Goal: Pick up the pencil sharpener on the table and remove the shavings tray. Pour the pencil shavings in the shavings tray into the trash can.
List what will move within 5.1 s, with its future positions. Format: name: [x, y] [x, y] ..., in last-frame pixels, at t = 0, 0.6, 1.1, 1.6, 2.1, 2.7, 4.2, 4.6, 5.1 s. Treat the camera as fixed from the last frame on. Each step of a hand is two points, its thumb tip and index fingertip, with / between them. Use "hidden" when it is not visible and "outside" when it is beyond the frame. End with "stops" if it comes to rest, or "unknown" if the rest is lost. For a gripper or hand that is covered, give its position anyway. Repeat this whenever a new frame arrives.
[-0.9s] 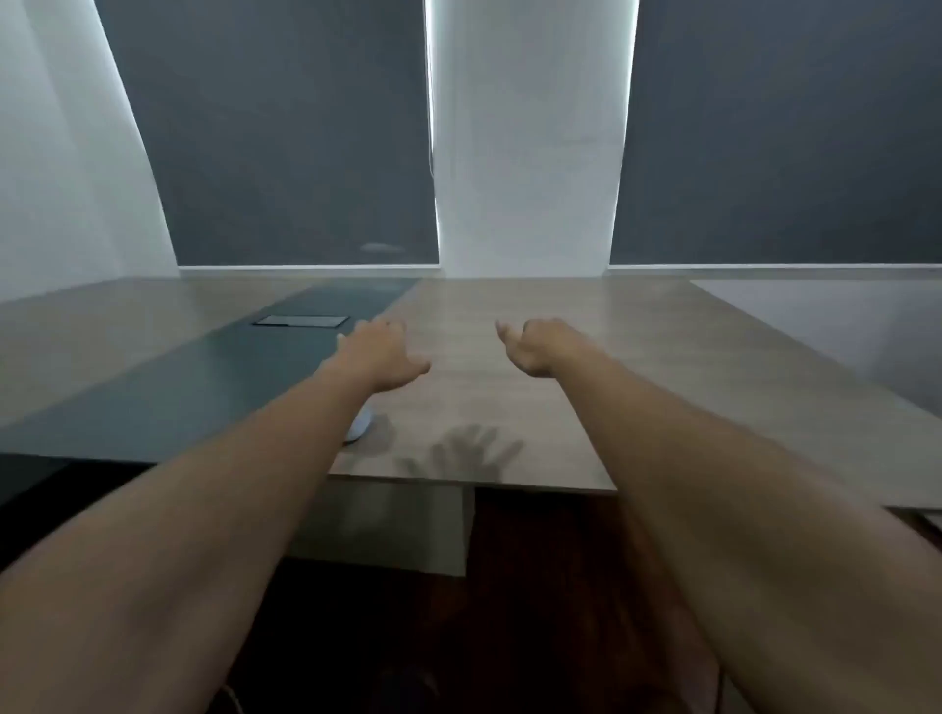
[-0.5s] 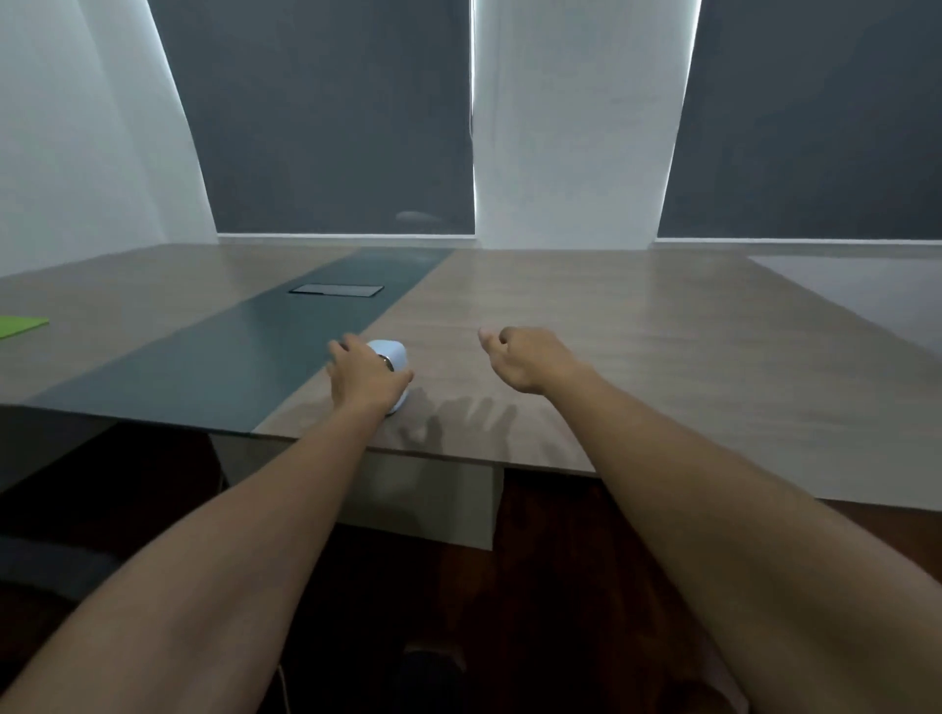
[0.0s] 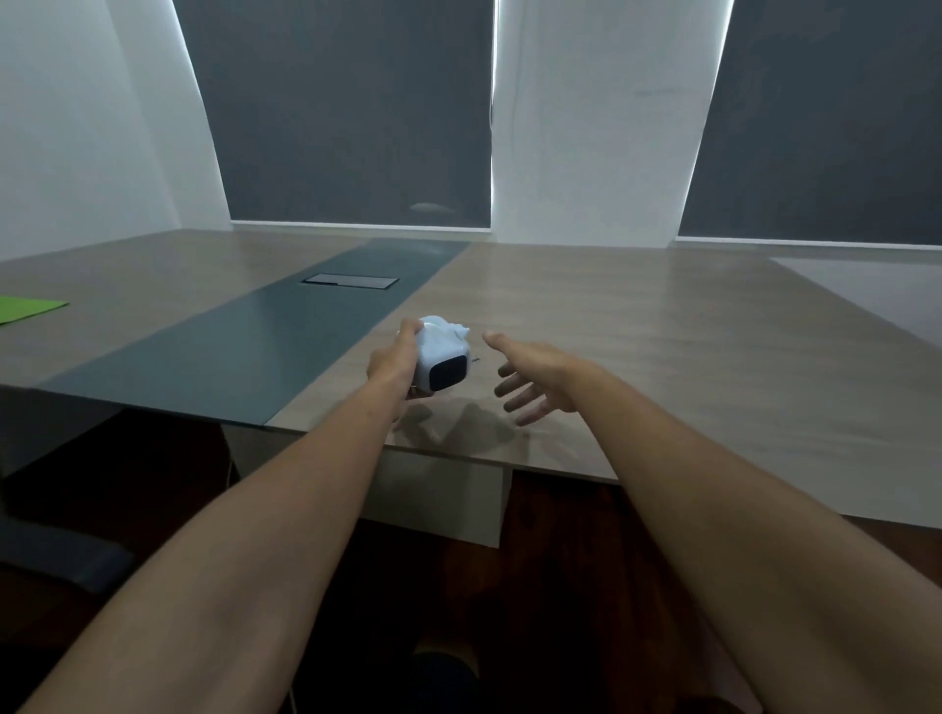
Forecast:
light blue pencil sharpener: [440, 353] [465, 356] [442, 361] [468, 386] [468, 386] hidden hidden hidden hidden
translucent shavings tray: hidden [507, 359] [565, 365] [638, 362] outside outside outside outside outside
left hand: [421, 323]/[425, 342] [455, 321]/[453, 338] [457, 349]/[421, 337] [501, 310]/[451, 290] [914, 351]/[877, 401] outside outside outside outside
right hand: [485, 334]/[497, 376] [506, 338]/[502, 359] [570, 346]/[578, 354] [655, 338]/[652, 339] outside outside outside outside outside

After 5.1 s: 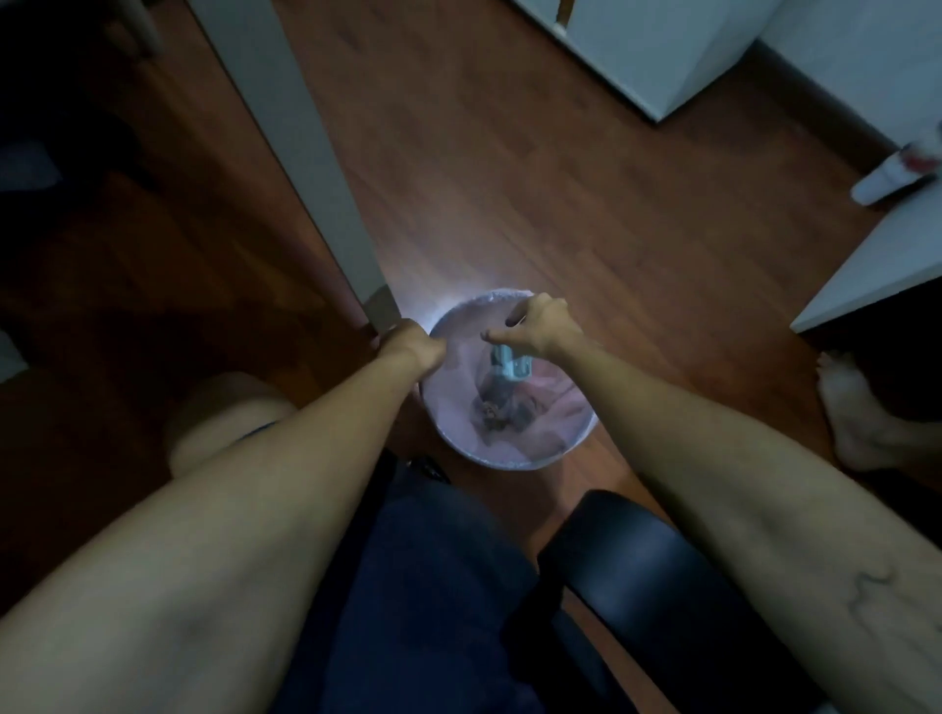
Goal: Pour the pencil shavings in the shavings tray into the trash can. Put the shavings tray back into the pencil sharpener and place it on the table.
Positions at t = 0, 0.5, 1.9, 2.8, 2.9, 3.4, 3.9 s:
translucent shavings tray: [511, 358] [532, 92] hidden hidden hidden hidden hidden
left hand: [443, 338]/[420, 337] [430, 116]/[382, 147] unknown
right hand: [487, 333]/[512, 346] outside/[540, 35] unknown

